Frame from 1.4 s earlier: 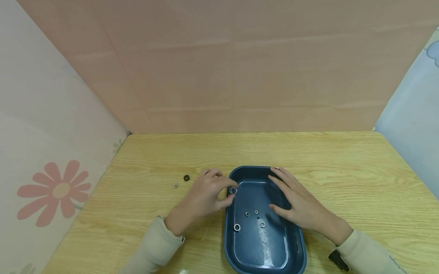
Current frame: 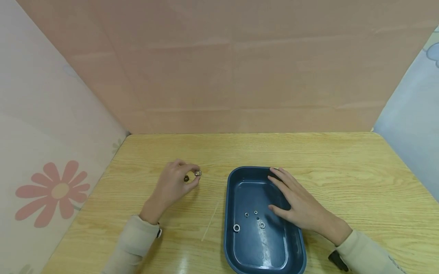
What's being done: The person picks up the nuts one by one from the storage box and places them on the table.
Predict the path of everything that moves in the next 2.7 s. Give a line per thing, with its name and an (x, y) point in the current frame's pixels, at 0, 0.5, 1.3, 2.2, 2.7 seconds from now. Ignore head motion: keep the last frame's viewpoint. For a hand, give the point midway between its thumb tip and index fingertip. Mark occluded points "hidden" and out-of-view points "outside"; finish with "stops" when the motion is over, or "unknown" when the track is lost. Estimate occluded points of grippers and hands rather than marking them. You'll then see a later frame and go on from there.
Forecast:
large silver hex nut: (198, 174) (189, 172) (180, 170) (175, 172) (174, 174)
left hand: (202, 176) (193, 175) (183, 173) (178, 175) (178, 177)

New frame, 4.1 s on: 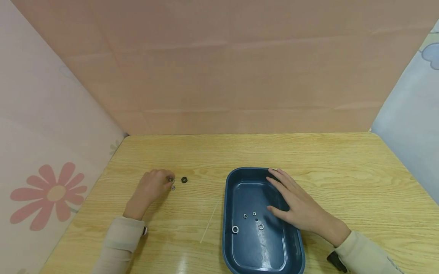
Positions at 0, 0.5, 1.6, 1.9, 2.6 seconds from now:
left hand: (174, 182) (177, 179) (198, 183) (206, 186) (223, 194)

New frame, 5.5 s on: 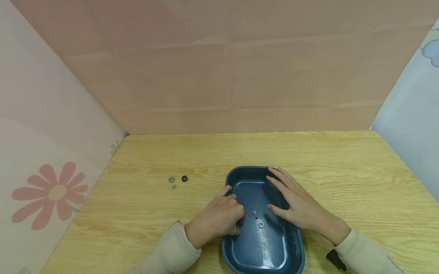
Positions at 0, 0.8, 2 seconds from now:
large silver hex nut: hidden (245, 221) (227, 174)
left hand: (243, 235) (253, 229) (232, 178)

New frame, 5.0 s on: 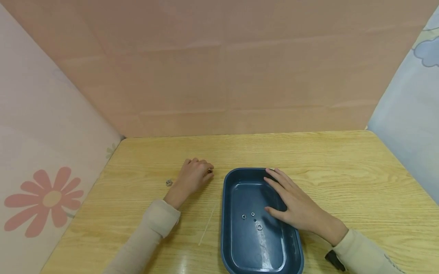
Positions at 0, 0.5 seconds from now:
left hand: (216, 174) (223, 180)

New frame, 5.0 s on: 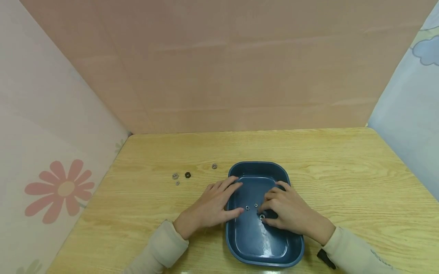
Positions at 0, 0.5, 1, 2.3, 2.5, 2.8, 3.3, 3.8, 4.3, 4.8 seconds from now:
medium silver hex nut: (262, 217) (263, 215) (265, 204) (306, 178) (312, 179) (319, 180) (321, 182) stops
right hand: (265, 221) (267, 219) (269, 209) (312, 182) (318, 182) (324, 182) (327, 184) stops

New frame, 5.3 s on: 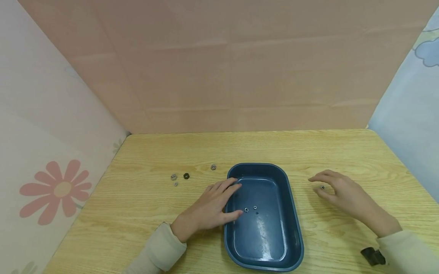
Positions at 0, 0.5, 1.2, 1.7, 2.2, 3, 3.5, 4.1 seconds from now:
right hand: (318, 187) (307, 188) (284, 195) (270, 204) (262, 208) (258, 211) stops

